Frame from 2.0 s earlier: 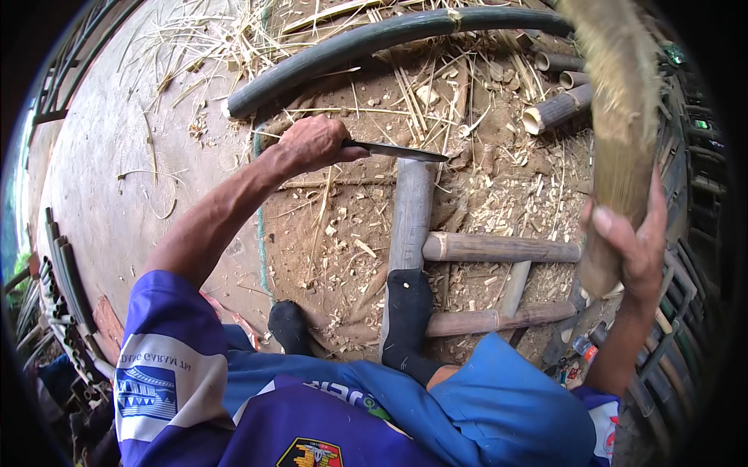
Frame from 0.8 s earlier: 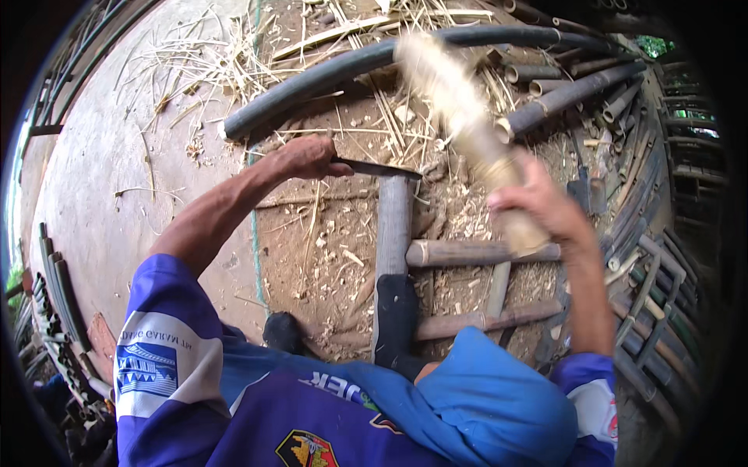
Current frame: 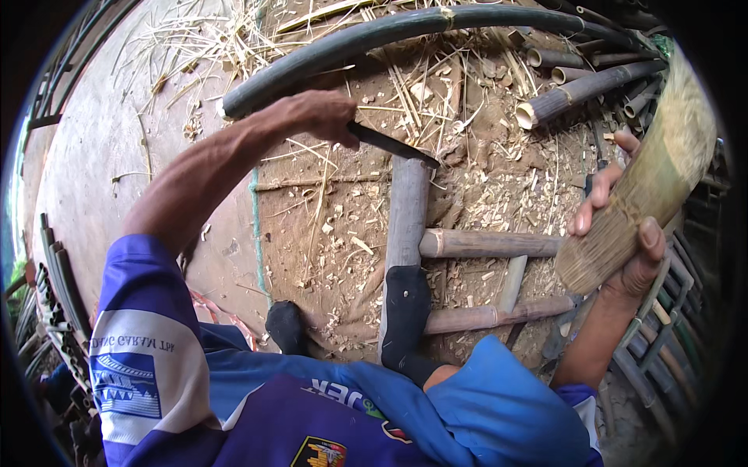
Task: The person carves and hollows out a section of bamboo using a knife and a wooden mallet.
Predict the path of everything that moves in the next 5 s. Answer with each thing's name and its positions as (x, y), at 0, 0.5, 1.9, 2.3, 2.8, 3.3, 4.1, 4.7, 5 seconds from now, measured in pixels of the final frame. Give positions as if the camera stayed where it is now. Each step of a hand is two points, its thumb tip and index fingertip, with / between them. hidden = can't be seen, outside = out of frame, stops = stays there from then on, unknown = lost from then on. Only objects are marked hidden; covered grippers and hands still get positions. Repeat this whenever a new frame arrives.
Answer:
long steel knife: (380, 140) (364, 210) (358, 199) (351, 195) (352, 196) (357, 193) (364, 193) (378, 148) (372, 152)
frayed bamboo mallet: (650, 181) (556, 157) (451, 215) (408, 281) (434, 216) (442, 206) (551, 100) (533, 130) (559, 110)
left hand: (355, 150)/(334, 138) (338, 210)/(330, 198) (331, 195)/(325, 195) (321, 195)/(319, 187) (322, 192)/(321, 188) (334, 188)/(328, 186) (347, 205)/(331, 195) (367, 150)/(325, 152) (361, 160)/(327, 155)
right hand: (641, 223)/(610, 144) (539, 212)/(533, 197) (484, 201)/(479, 189) (464, 241)/(457, 234) (484, 213)/(475, 197) (483, 195)/(482, 186) (537, 189)/(551, 137) (527, 205)/(530, 158) (541, 190)/(549, 124)

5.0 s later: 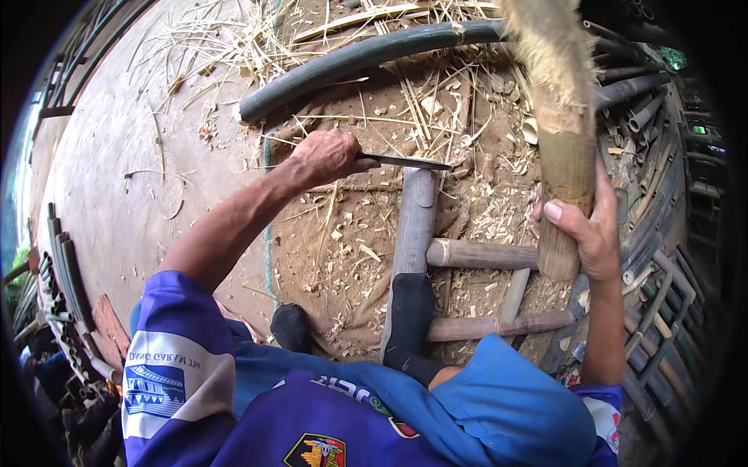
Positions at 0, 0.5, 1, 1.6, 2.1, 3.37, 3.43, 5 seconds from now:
long steel knife: (386, 160) (388, 159) (385, 160) (412, 136) (335, 85) (368, 200) (369, 206) (370, 199)
frayed bamboo mallet: (566, 126) (675, 143) (681, 185) (573, 168) (529, 175) (423, 209) (418, 260) (451, 214)
left hand: (375, 168)/(342, 161) (377, 170)/(342, 163) (377, 170)/(338, 160) (385, 131)/(368, 128) (323, 106)/(316, 112) (342, 205)/(333, 204) (343, 202)/(335, 204) (340, 201)/(336, 198)
right hand: (546, 203)/(556, 139) (649, 148)/(641, 98) (672, 181)/(667, 130) (547, 247)/(541, 203) (517, 235)/(521, 203) (482, 250)/(483, 206) (484, 243)/(480, 206) (500, 203)/(492, 191)

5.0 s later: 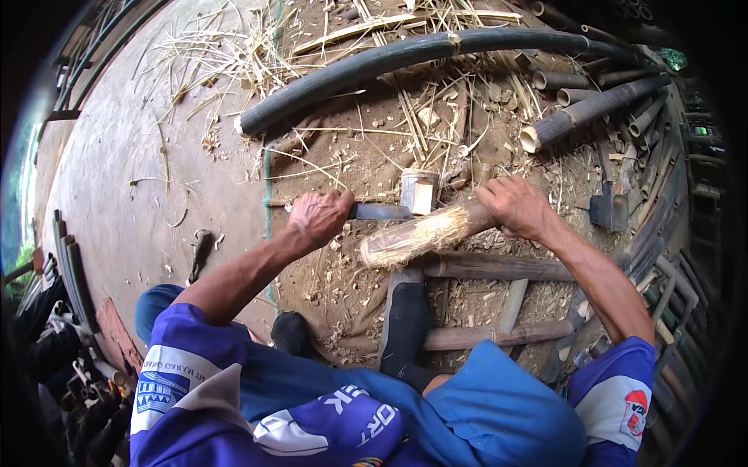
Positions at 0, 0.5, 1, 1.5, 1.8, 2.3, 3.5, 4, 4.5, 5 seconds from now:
long steel knife: (367, 211) (371, 210) (381, 169) (373, 172) (367, 173) (365, 176) (387, 173) (383, 174) (376, 176) (361, 214)
frayed bamboo mallet: (446, 225) (433, 255) (480, 153) (486, 152) (488, 120) (526, 95) (499, 163) (469, 188) (478, 190) (514, 193)
left hand: (337, 213)/(334, 210) (359, 220)/(352, 204) (367, 176)/(336, 175) (358, 180)/(325, 174) (350, 180)/(322, 174) (354, 184)/(322, 177) (379, 181)/(344, 180) (379, 182)/(348, 176) (370, 186)/(339, 185) (342, 224)/(335, 211)
right hand: (496, 213)/(488, 201) (499, 252)/(491, 226) (493, 245)/(508, 197) (468, 228)/(496, 182) (483, 180)/(500, 126) (488, 136)/(512, 99) (484, 221)/(507, 187) (479, 216)/(496, 186) (471, 232)/(485, 206) (499, 241)/(508, 216)

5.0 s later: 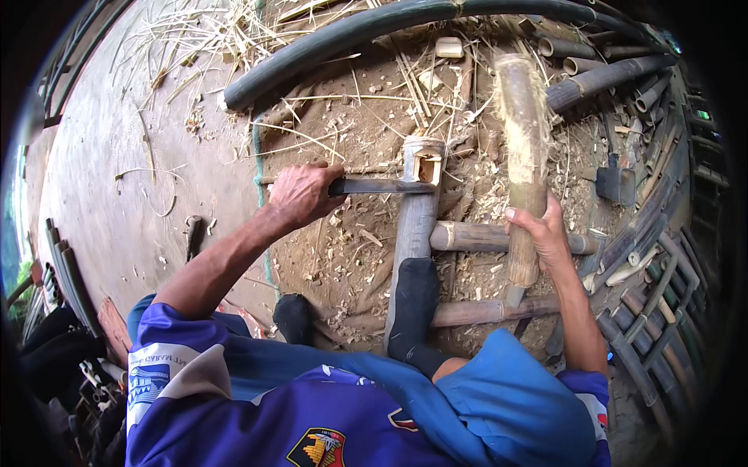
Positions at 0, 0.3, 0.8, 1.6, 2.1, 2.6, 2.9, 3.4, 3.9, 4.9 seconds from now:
long steel knife: (361, 186) (360, 184) (358, 181) (355, 157) (372, 188) (368, 189) (368, 186) (367, 178) (384, 140) (368, 145)
frayed bamboo mallet: (526, 163) (422, 191) (435, 193) (414, 276) (422, 254) (437, 228) (434, 228) (459, 181) (546, 116) (460, 111)
left hand: (341, 197)/(333, 184) (330, 186)/(323, 186) (328, 182)/(324, 179) (347, 187)/(335, 189) (346, 189)/(338, 186) (338, 186)/(334, 186) (339, 186)/(332, 181) (344, 178)/(337, 174) (370, 146)/(337, 142) (353, 154)/(322, 145)
right hand: (511, 214)/(519, 187) (475, 225)/(477, 181) (480, 187)/(475, 175) (468, 261)/(448, 235) (479, 260)/(468, 223) (483, 220)/(476, 201) (487, 217)/(476, 198) (504, 182)/(495, 159) (526, 172)/(546, 135) (460, 158)/(477, 112)

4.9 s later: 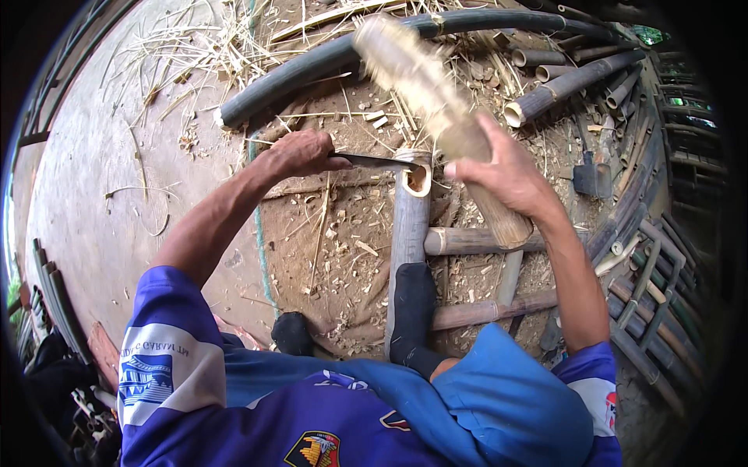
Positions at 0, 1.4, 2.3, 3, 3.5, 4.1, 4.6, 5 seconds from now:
long steel knife: (360, 160) (386, 160) (379, 165) (381, 184) (379, 190) (370, 197) (372, 193) (375, 182)
frayed bamboo mallet: (450, 123) (468, 170) (519, 169) (522, 205) (522, 201) (502, 210) (511, 205) (532, 178)
left hand: (346, 169)/(316, 162) (388, 170)/(350, 168) (376, 174)/(343, 171) (372, 191)/(352, 191) (362, 190)/(352, 182) (345, 196)/(333, 199) (342, 194)/(334, 195) (364, 198)/(348, 202)
right hand: (452, 165)/(464, 123) (469, 192)/(477, 160) (503, 200)/(520, 181) (507, 241)/(502, 225) (515, 241)/(524, 205) (524, 233)/(524, 200) (533, 212)/(534, 197) (558, 197)/(562, 171)

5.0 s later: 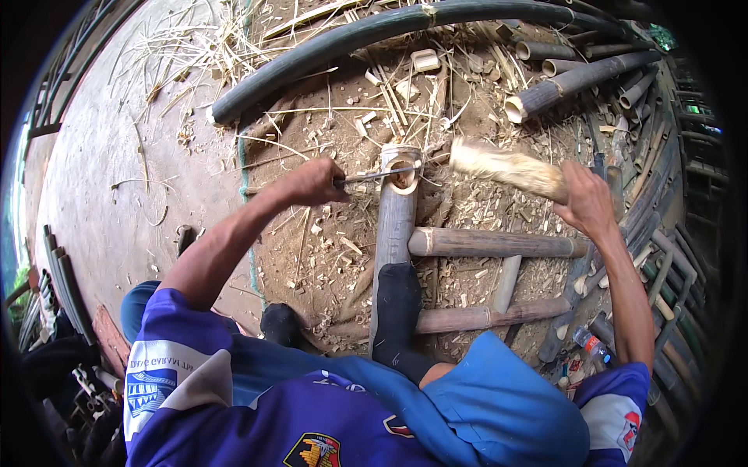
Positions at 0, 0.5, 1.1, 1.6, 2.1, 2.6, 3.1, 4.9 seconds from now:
long steel knife: (362, 177) (350, 153) (348, 157) (339, 192) (345, 192) (340, 191) (339, 185) (361, 102)
frayed bamboo mallet: (532, 176) (505, 152) (415, 158) (458, 137) (423, 220) (403, 247) (413, 211) (500, 127)
left hand: (350, 194)/(335, 197) (338, 160)/(312, 158) (338, 167)/(313, 161) (327, 195)/(313, 184) (323, 184)/(309, 190) (316, 186)/(303, 191) (315, 181)/(305, 186) (369, 135)/(369, 155)
right hand: (561, 198)/(564, 169) (496, 206)/(518, 161) (419, 202)/(436, 162) (450, 185)/(476, 139) (449, 202)/(437, 176) (438, 226)/(426, 207) (442, 209)/(435, 190) (500, 172)/(531, 131)

